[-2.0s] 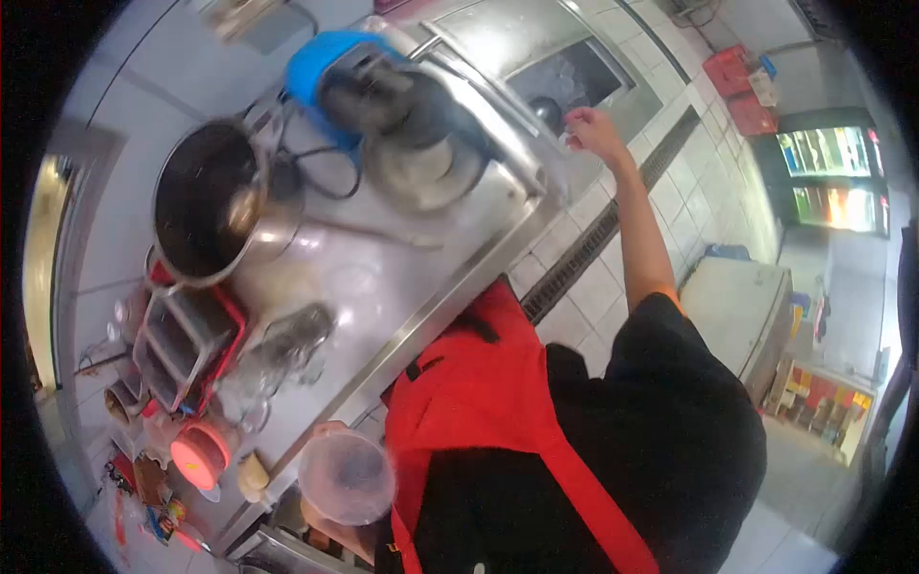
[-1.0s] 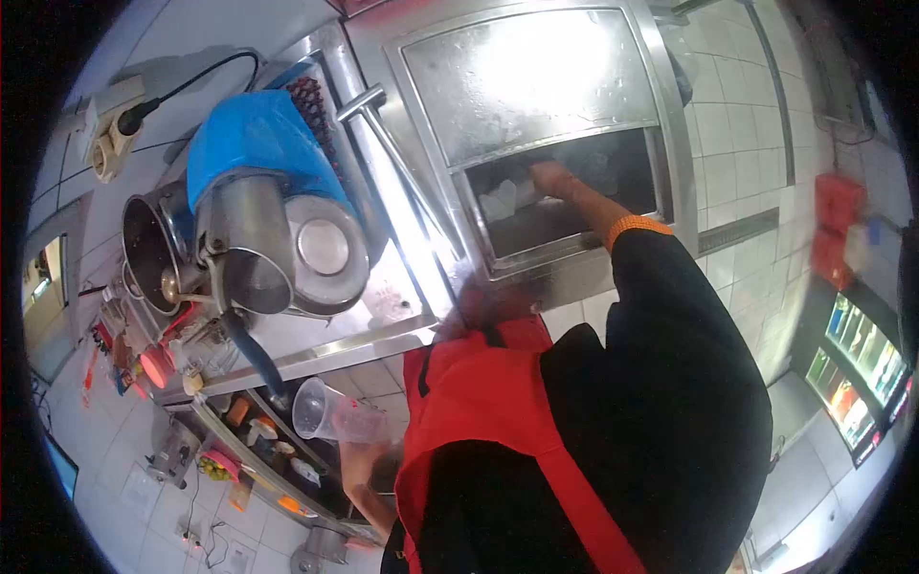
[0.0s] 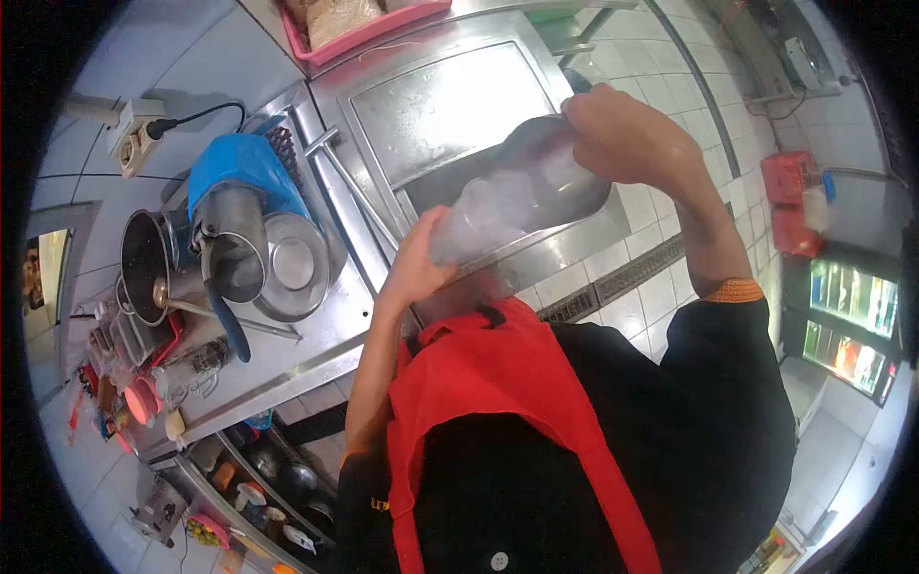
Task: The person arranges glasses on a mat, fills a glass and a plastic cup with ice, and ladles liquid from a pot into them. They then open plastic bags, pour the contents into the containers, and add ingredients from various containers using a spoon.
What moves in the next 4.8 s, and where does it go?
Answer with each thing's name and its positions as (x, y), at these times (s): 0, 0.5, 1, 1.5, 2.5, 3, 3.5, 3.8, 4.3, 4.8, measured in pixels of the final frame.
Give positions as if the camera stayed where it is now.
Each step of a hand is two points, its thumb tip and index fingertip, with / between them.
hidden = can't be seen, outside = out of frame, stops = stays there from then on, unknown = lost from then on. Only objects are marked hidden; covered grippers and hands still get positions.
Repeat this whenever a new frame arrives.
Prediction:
clear plastic cup: (471, 230) (403, 228) (354, 305) (346, 296) (409, 255) (443, 218) (347, 295) (352, 341) (342, 323) (398, 265)
metal ice scoop: (547, 172) (502, 181) (473, 203) (455, 209) (499, 181) (507, 170) (456, 211) (442, 228) (439, 195) (484, 205)
left hand: (455, 259)/(448, 204) (436, 256)/(398, 205) (395, 305)/(338, 270) (397, 290)/(342, 262) (410, 283)/(381, 237) (454, 254)/(431, 196) (384, 302)/(345, 276) (392, 336)/(353, 319) (381, 319)/(341, 302) (411, 292)/(372, 259)
right hand: (594, 132)/(582, 125) (537, 164)/(543, 163) (486, 184)/(487, 182) (470, 188)/(459, 179) (533, 134)/(513, 120) (578, 121)/(555, 97) (468, 191)/(470, 187) (439, 215)/(437, 206) (460, 183)/(462, 170) (524, 177)/(503, 167)

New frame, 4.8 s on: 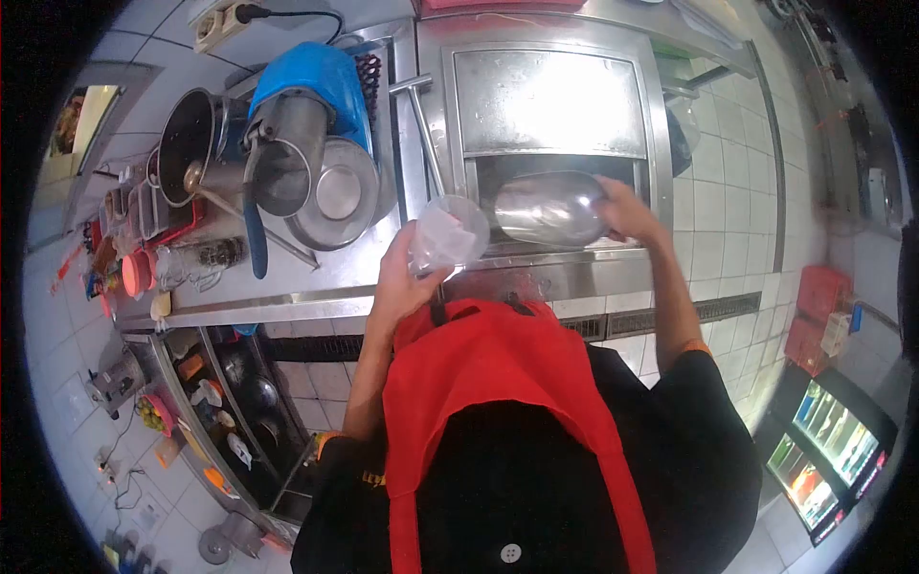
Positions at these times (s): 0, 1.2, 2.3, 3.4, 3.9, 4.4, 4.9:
clear plastic cup: (447, 235) (385, 264) (383, 278) (506, 206) (277, 330) (165, 306) (160, 280)
metal ice scoop: (550, 210) (557, 198) (512, 200) (600, 206) (408, 190) (385, 172) (274, 215)
left hand: (450, 266)/(423, 219) (421, 289)/(385, 247) (418, 287)/(390, 255) (511, 238)/(499, 179) (311, 345)/(276, 307) (174, 300)/(166, 299) (167, 284)/(156, 279)
right hand: (599, 199)/(582, 180) (584, 188)/(587, 185) (541, 186)/(534, 176) (716, 225)/(698, 176) (422, 192)/(429, 178) (389, 184)/(420, 178) (169, 266)/(188, 275)

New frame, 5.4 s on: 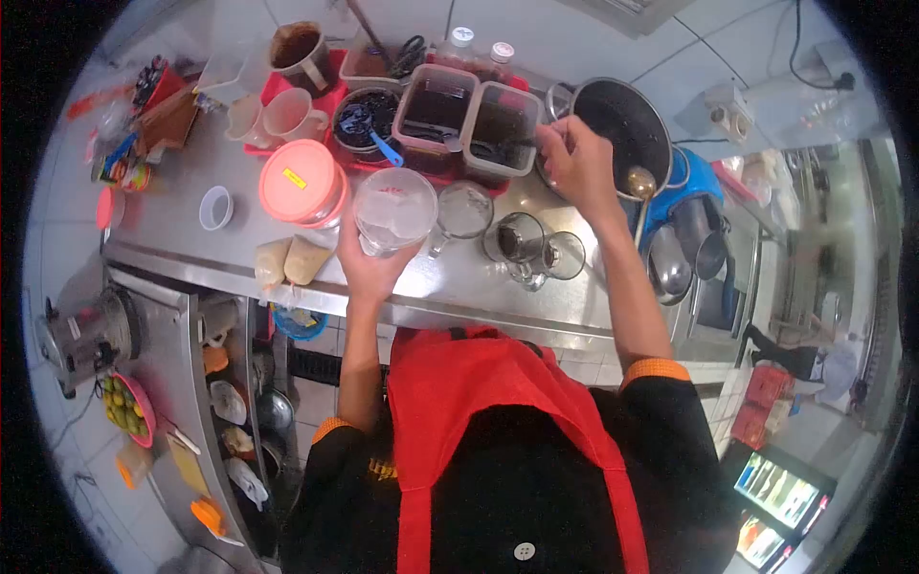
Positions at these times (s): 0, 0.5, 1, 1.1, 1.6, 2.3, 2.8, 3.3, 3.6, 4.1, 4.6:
clear plastic cup: (393, 212) (429, 175) (468, 180) (475, 177) (478, 155) (372, 183) (427, 189) (480, 170) (490, 165) (405, 176) (397, 221)
small steel ladle: (503, 146) (514, 112) (524, 123) (522, 117) (492, 95) (527, 100) (507, 131) (538, 105) (500, 109) (520, 89) (539, 142)
left hand: (422, 233)/(373, 189) (438, 208)/(397, 158) (461, 208)/(427, 158) (469, 205)/(436, 153) (485, 180)/(437, 123) (396, 185)/(350, 150) (438, 206)/(388, 161) (470, 197)/(433, 145) (485, 188)/(444, 136) (426, 192)/(367, 151) (406, 228)/(355, 198)
right hand: (543, 128)/(550, 134) (596, 86)/(591, 88) (665, 55)/(657, 66) (686, 47)/(671, 59) (649, 283)/(687, 262) (672, 186)/(665, 177) (572, 149)/(571, 145) (693, 103)/(676, 109) (639, 231)/(652, 215) (633, 213)/(635, 213) (569, 180)/(573, 181)

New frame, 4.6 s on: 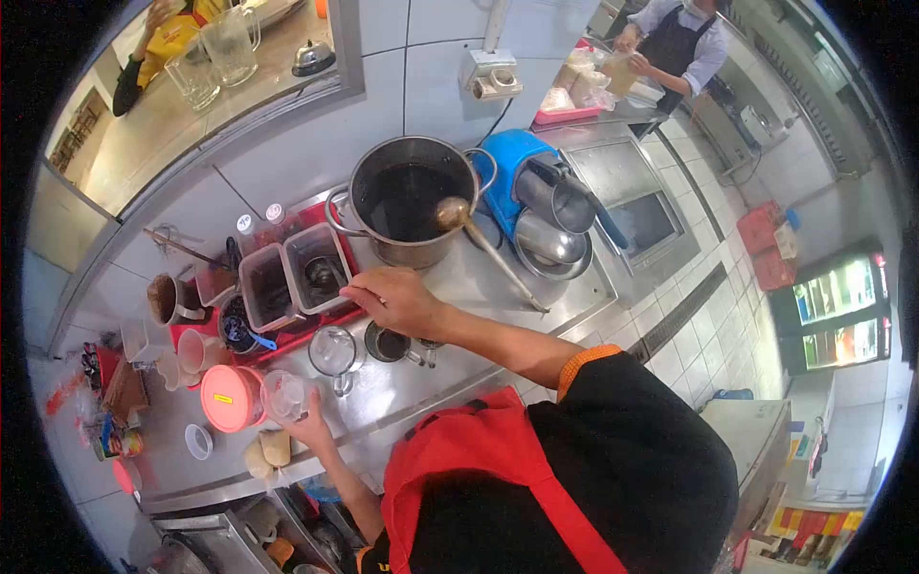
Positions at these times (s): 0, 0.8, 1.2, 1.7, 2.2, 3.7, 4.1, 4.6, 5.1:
left hand: (312, 386)/(267, 387) (287, 486)/(282, 498) (295, 478)/(290, 480) (337, 412)/(342, 431) (488, 272)/(490, 285) (519, 265)/(521, 271) (523, 263)/(523, 270) (520, 275)/(520, 282) (516, 281)/(515, 288)
right hand: (348, 293)/(354, 288) (350, 283)/(354, 278) (360, 300)/(358, 273) (630, 99)/(636, 89) (630, 82)/(635, 73) (624, 50)/(622, 51) (594, 78)/(590, 74) (594, 79)/(592, 78) (608, 69)/(603, 73)

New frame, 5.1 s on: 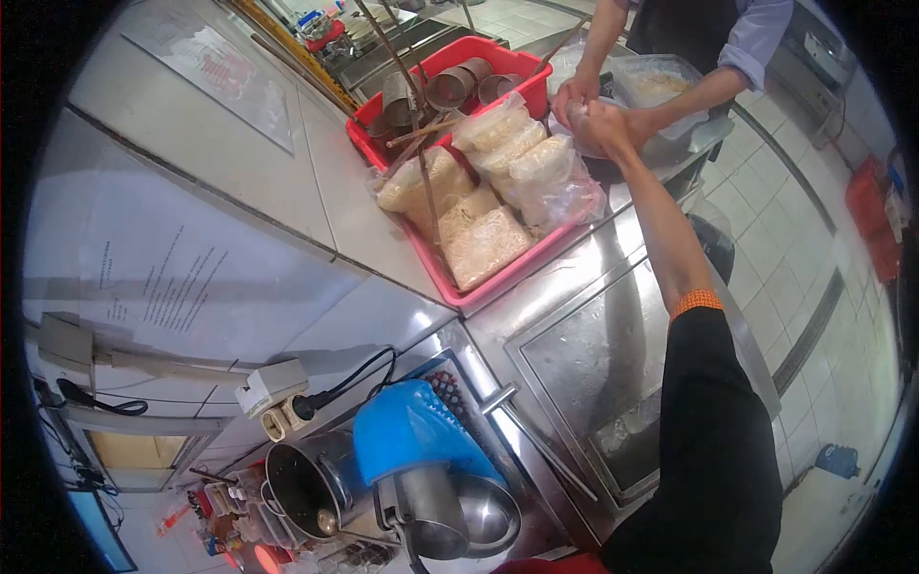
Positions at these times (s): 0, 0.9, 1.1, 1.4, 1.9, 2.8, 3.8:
left hand: (441, 534)/(448, 534) outside outside outside outside outside outside
right hand: (585, 102)/(581, 110) (705, 481)/(711, 417) (545, 527)/(552, 458) (472, 473)/(494, 417) outside outside outside

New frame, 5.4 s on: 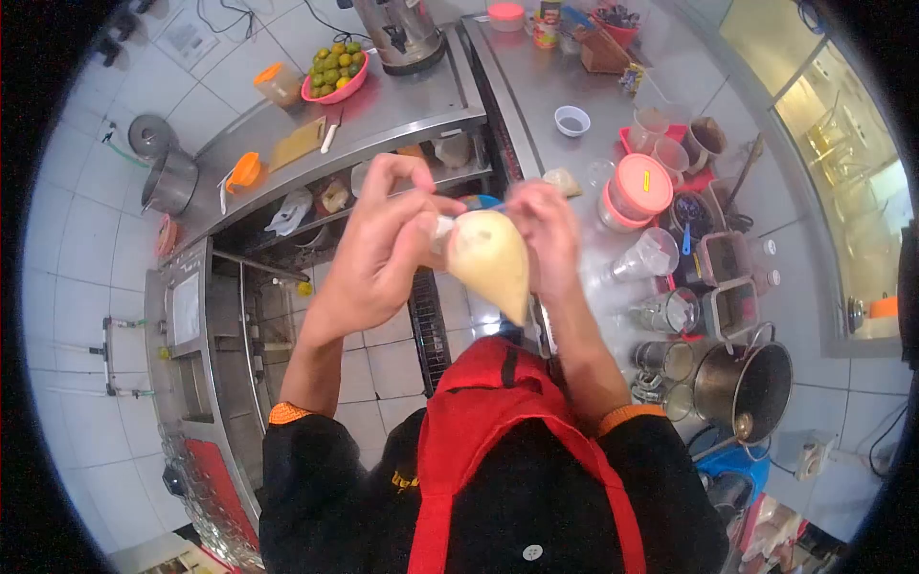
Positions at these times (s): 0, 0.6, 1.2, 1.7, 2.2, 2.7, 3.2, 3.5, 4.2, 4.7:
small plastic bag of beige filling: (488, 258) (483, 264) (521, 200) (538, 193) (499, 190) (462, 170) (539, 214) (586, 371) (665, 357) (616, 357)
left hand: (426, 214)/(427, 236) (476, 225)/(480, 237) (500, 183)/(500, 190) (513, 167)/(514, 178) (466, 148)/(484, 140) (441, 124)/(429, 128) (521, 209)/(525, 173) (581, 366)/(628, 315) (681, 340)/(697, 344) (641, 341)/(662, 347)
right hand: (533, 198)/(521, 200) (591, 198)/(577, 209) (560, 273)/(550, 291) (541, 280)/(538, 295) (603, 239)/(593, 251) (497, 158)/(498, 134) (517, 227)/(528, 194) (589, 356)/(597, 345) (679, 365)/(687, 370) (635, 382)/(638, 383)

